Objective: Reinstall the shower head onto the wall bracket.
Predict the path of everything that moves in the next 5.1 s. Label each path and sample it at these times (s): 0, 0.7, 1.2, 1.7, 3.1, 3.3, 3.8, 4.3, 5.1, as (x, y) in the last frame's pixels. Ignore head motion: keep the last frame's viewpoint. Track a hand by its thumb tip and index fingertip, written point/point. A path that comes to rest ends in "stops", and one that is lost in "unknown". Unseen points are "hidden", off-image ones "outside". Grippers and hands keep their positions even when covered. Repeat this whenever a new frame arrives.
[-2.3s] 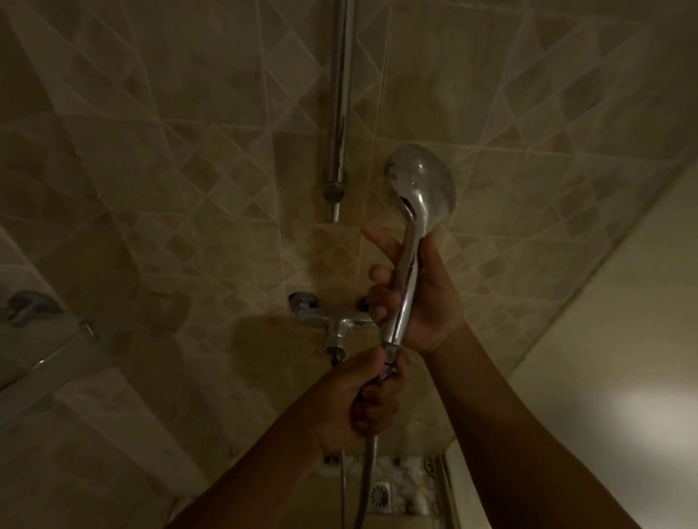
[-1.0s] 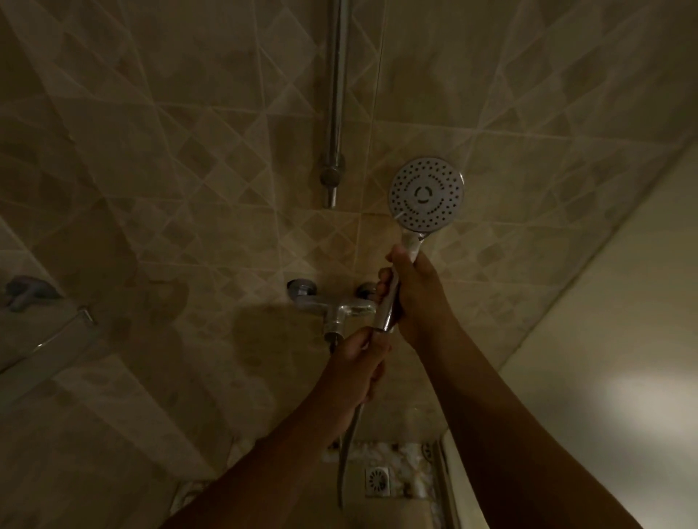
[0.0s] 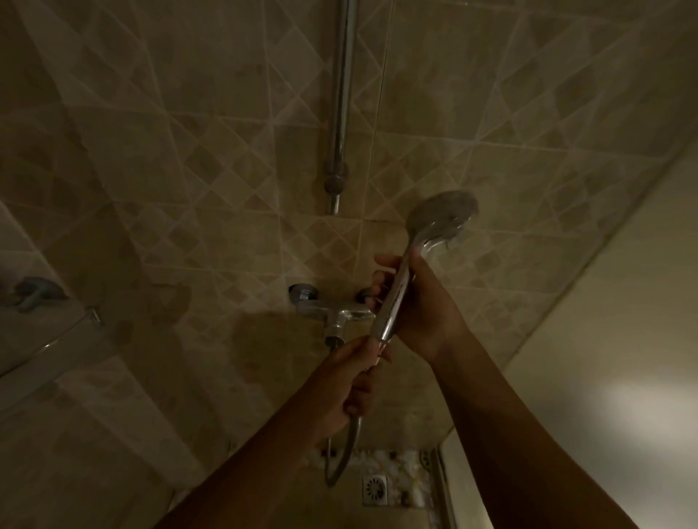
chrome handheld shower head: (416, 248) (416, 259) (414, 235) (402, 238) (395, 245) (395, 256) (409, 248) (444, 165) (472, 89)
flexible metal shower hose: (347, 453) (354, 472) (360, 473) (348, 457) (359, 456) (349, 458) (337, 451) (333, 406) (397, 333)
left hand: (381, 339)/(393, 355) (395, 350)/(400, 370) (384, 342)/(403, 362) (377, 341)/(389, 357) (377, 336)/(387, 356) (372, 339)/(378, 360) (376, 332)/(380, 353) (400, 260)/(397, 266) (434, 222)/(436, 240)
right hand: (403, 248)/(371, 262) (377, 274)/(380, 283) (414, 250)/(378, 256) (402, 255)/(363, 259) (384, 270)/(367, 274) (381, 280)/(366, 289) (388, 271)/(377, 282) (395, 215)/(402, 211) (444, 135)/(419, 136)

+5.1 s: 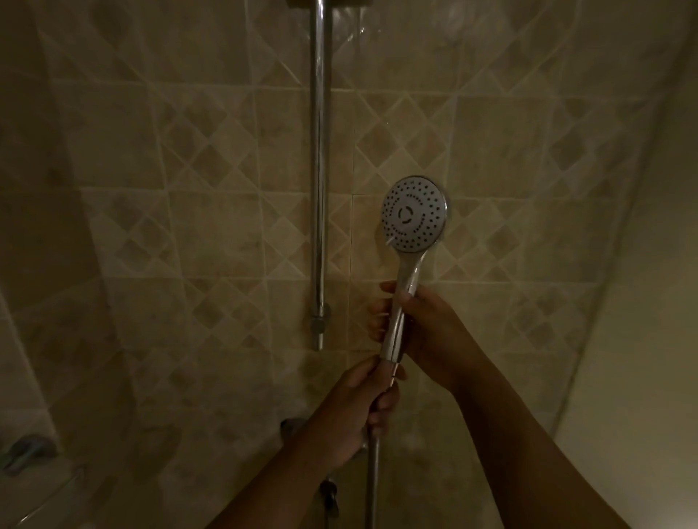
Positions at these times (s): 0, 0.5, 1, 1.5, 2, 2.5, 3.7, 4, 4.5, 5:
chrome handheld shower head: (410, 260) (441, 310) (435, 450) outside outside outside outside outside outside (526, 524)
flexible metal shower hose: (373, 480) (375, 519) outside outside outside outside outside outside outside outside
chrome faucet lever: (324, 471) (324, 471) (324, 471) (324, 484) (336, 499) stops
left hand: (396, 363)/(403, 377) (412, 404)/(425, 428) outside (331, 452)/(333, 476) (347, 462)/(340, 480) (344, 465)/(342, 472) (344, 466)/(338, 472) (346, 469)/(343, 474) (345, 466)/(341, 476) (344, 466)/(340, 481)
right hand: (394, 293)/(377, 291) (443, 310)/(407, 318) (427, 449)/(414, 460) outside outside outside outside outside outside outside/(518, 522)

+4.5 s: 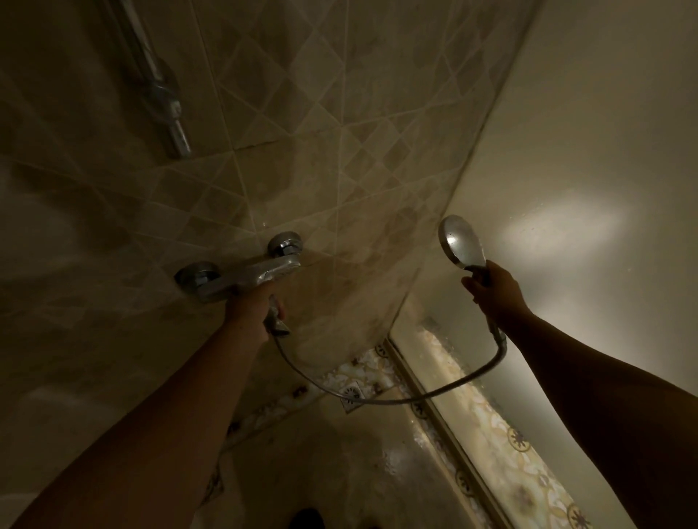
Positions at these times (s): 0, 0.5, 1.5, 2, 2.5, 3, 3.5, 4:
chrome handheld shower head: (477, 269) (450, 267) (375, 216) (315, 63) outside hidden hidden hidden
flexible metal shower hose: (398, 401) (393, 396) (425, 389) (370, 316) (324, 185) outside hidden hidden
chrome faucet lever: (276, 319) (279, 317) (302, 300) (302, 300) hidden hidden hidden hidden
left hand: (277, 289)/(276, 299) (275, 289)/(277, 304) (283, 283)/(266, 270) (353, 224)/(351, 199) (294, 4)/outside unknown
right hand: (464, 281)/(469, 268) (441, 278)/(443, 267) (375, 238)/(368, 239) (312, 109)/(295, 103) outside unknown

